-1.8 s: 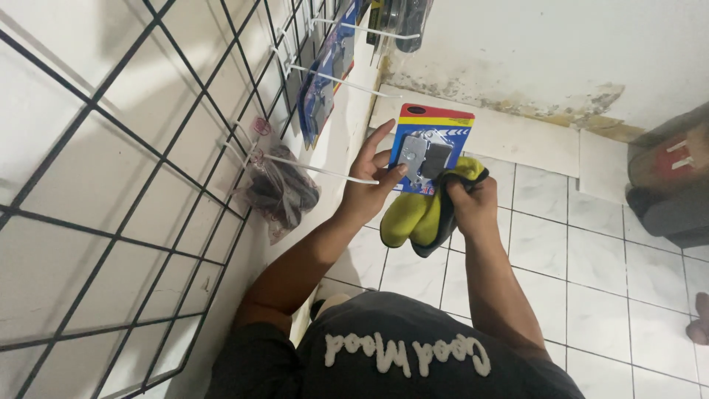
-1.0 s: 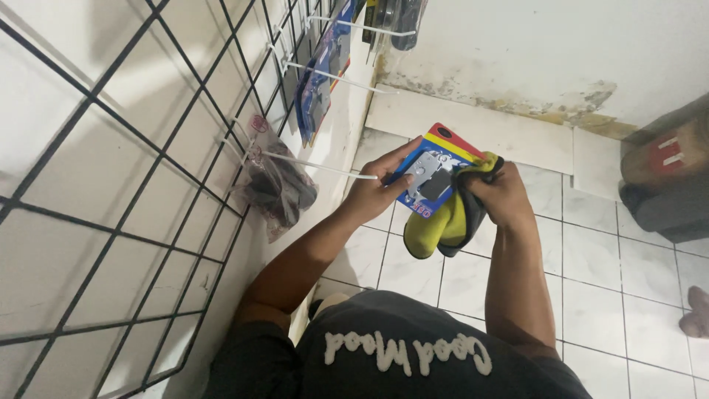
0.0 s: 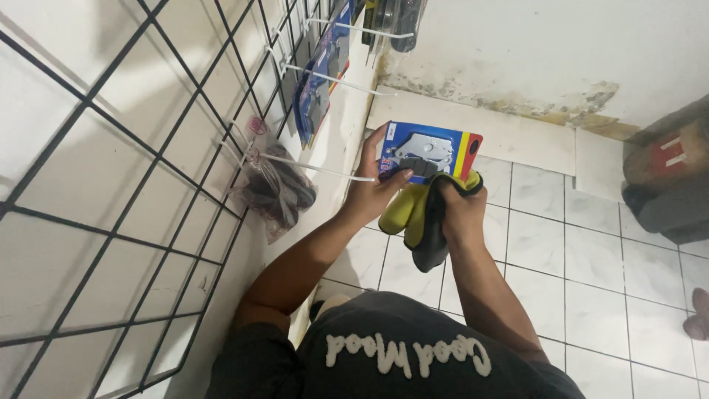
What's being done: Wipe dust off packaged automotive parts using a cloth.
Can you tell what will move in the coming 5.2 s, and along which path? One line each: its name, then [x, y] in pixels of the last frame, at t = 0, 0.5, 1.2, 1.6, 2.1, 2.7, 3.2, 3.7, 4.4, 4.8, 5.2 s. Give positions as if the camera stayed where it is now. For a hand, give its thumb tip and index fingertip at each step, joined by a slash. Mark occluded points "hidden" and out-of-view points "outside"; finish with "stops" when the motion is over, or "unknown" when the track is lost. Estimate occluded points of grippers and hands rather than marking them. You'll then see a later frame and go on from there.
blue brake pad package: [430, 154] [428, 151] [431, 155] [436, 157] [432, 157] [434, 158] [434, 160] [437, 161] [431, 163] [432, 150] [420, 164]
yellow and gray cloth: [428, 215] [427, 213] [442, 203] [434, 203] [432, 208] [434, 203] [433, 206] [435, 208] [446, 192] [427, 209] [431, 200]
left hand: [408, 170]/[382, 120] [406, 169]/[375, 120] [410, 173]/[382, 121] [414, 178]/[394, 126] [412, 173]/[386, 121] [412, 175]/[388, 123] [414, 175]/[390, 123] [414, 178]/[393, 126] [417, 181]/[406, 129] [414, 173]/[398, 137] [411, 180]/[391, 128]
right hand: [435, 181]/[444, 175] [433, 190]/[440, 176] [436, 194]/[448, 168] [454, 187]/[458, 166] [441, 178]/[450, 160] [448, 177]/[453, 163] [441, 177]/[452, 160] [446, 175]/[456, 162] [456, 168]/[466, 155] [452, 167]/[462, 162] [428, 191]/[435, 184]

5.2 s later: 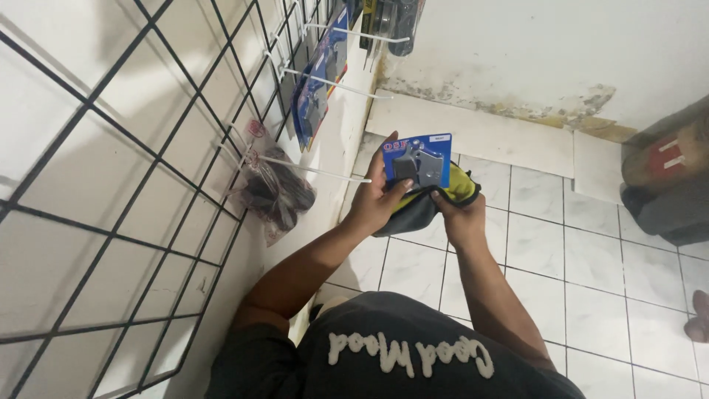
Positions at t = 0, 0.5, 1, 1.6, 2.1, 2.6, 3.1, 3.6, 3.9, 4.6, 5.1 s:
blue brake pad package: [419, 167] [423, 172] [431, 153] [444, 173] [448, 180] [447, 173] [453, 173] [448, 175] stops
yellow and gray cloth: [430, 203] [437, 217] [424, 223] [438, 210] stops
left hand: [410, 183]/[389, 131] [410, 184]/[395, 126] [417, 191]/[409, 140] [427, 205]/[427, 152] [422, 213]/[433, 166] [414, 208]/[425, 161] [421, 212]/[432, 164] [420, 208]/[426, 160] stops
right hand: [427, 193]/[434, 187] [445, 206]/[446, 196] [439, 183]/[444, 176] [454, 170]/[469, 153] [451, 167]/[465, 154] [428, 185]/[461, 159] [429, 188]/[468, 160] [420, 198]/[457, 163] [425, 197]/[457, 163] [429, 188]/[454, 161] [429, 190]/[454, 160]

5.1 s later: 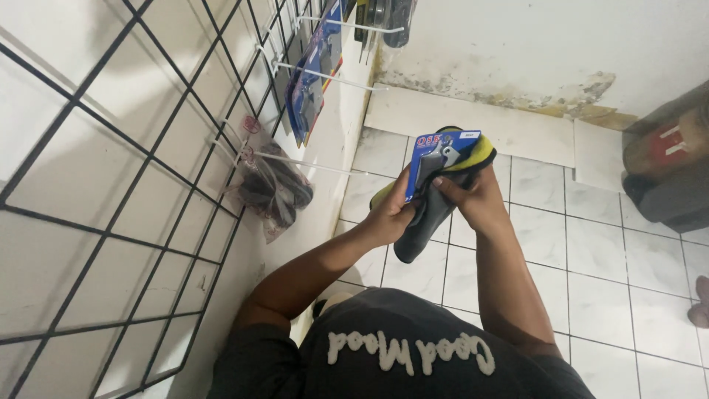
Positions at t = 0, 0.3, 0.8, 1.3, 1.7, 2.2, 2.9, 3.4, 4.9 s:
yellow and gray cloth: [433, 202] [435, 202] [435, 204] [435, 204] [430, 204] [432, 205] [448, 202] [452, 209] [443, 204]
right hand: [425, 185]/[449, 153] [422, 184]/[450, 154] [428, 181]/[454, 152] [426, 180]/[452, 151] [426, 179]/[454, 151] [447, 162]/[453, 148] [443, 183]/[455, 163] [454, 191]/[462, 175] [428, 199]/[456, 167]

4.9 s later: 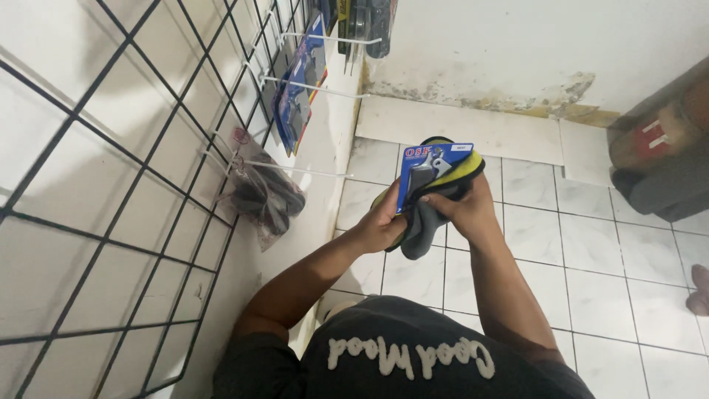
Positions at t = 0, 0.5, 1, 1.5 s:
blue brake pad package: [432, 180] [435, 175] [440, 180] [413, 169]
yellow and gray cloth: [432, 205] [439, 218] [435, 215] [419, 211]
left hand: [407, 216]/[415, 168] [410, 213]/[408, 157] [408, 211]/[413, 165] [395, 204]/[384, 150]
right hand: [417, 201]/[442, 169] [436, 200]/[446, 178] [439, 178]/[448, 172] [427, 177]/[425, 171]

